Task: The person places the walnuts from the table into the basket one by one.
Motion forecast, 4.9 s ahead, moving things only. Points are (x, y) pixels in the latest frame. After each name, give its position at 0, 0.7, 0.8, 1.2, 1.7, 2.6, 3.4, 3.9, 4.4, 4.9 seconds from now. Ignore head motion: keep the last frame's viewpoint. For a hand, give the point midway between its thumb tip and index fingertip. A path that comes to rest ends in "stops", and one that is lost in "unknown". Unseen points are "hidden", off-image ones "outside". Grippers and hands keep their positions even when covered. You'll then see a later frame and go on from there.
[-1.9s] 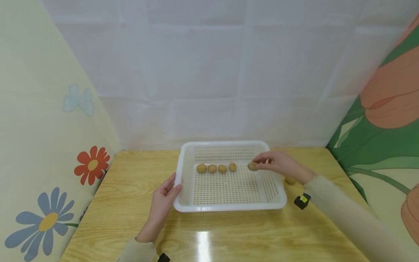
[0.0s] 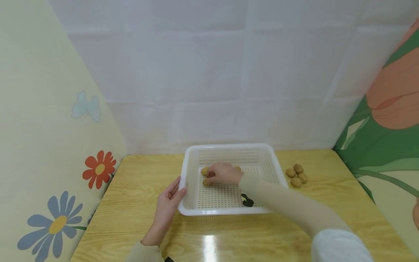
brown walnut: (302, 178) (302, 178) (302, 178) (302, 178) (302, 178) (302, 178) (302, 177) (303, 176) (304, 174) (298, 169)
right hand: (199, 181) (218, 164) (223, 163) (247, 160) (274, 162) (298, 174) (296, 175) (298, 176) (299, 173) (292, 168)

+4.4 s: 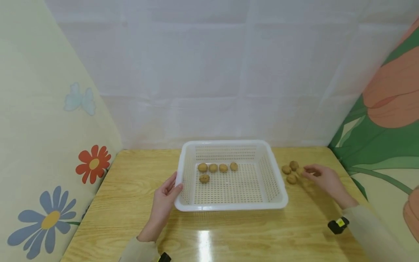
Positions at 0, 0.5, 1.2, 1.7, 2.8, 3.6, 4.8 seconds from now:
brown walnut: (301, 171) (294, 166) (266, 156) (243, 154) (214, 178) stops
right hand: (295, 171) (289, 165) (260, 156) (236, 156) (206, 178) (214, 165) (277, 159)

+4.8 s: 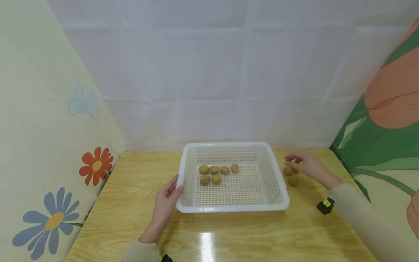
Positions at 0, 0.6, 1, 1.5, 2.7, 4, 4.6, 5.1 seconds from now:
brown walnut: (295, 167) (295, 167) (295, 167) (295, 167) (296, 159) (239, 161) (227, 171) (227, 176)
right hand: (278, 160) (288, 163) (289, 163) (288, 164) (289, 157) (234, 161) (220, 172) (219, 175)

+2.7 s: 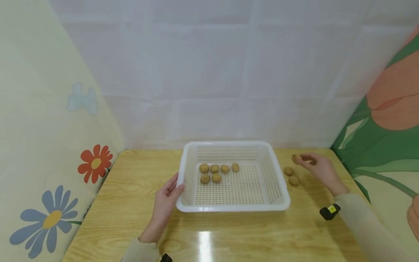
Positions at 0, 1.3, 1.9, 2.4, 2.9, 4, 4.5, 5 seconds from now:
brown walnut: (297, 159) (240, 160) (228, 170) (227, 175) stops
right hand: (291, 157) (234, 160) (220, 172) (219, 174) (225, 166) (270, 164) (286, 172) (287, 176)

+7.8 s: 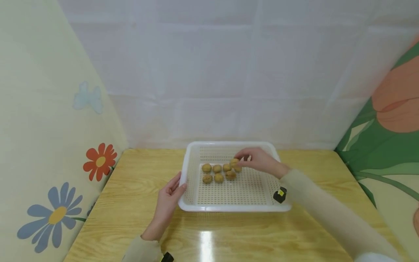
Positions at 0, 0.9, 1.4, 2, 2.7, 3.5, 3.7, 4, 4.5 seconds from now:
brown walnut: (235, 163) (216, 186) stops
right hand: (228, 163) (207, 186) (210, 179) (237, 163) (277, 164) (285, 170) stops

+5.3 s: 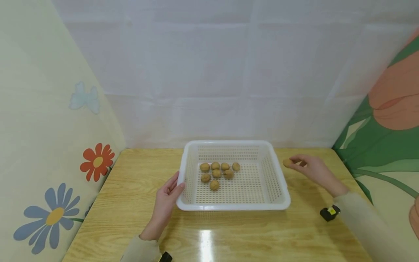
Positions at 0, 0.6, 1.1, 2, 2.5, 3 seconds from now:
brown walnut: (288, 163) (264, 154) (237, 159) (225, 183) stops
right hand: (281, 162) (256, 154) (231, 159) (217, 184) (218, 180) (243, 165)

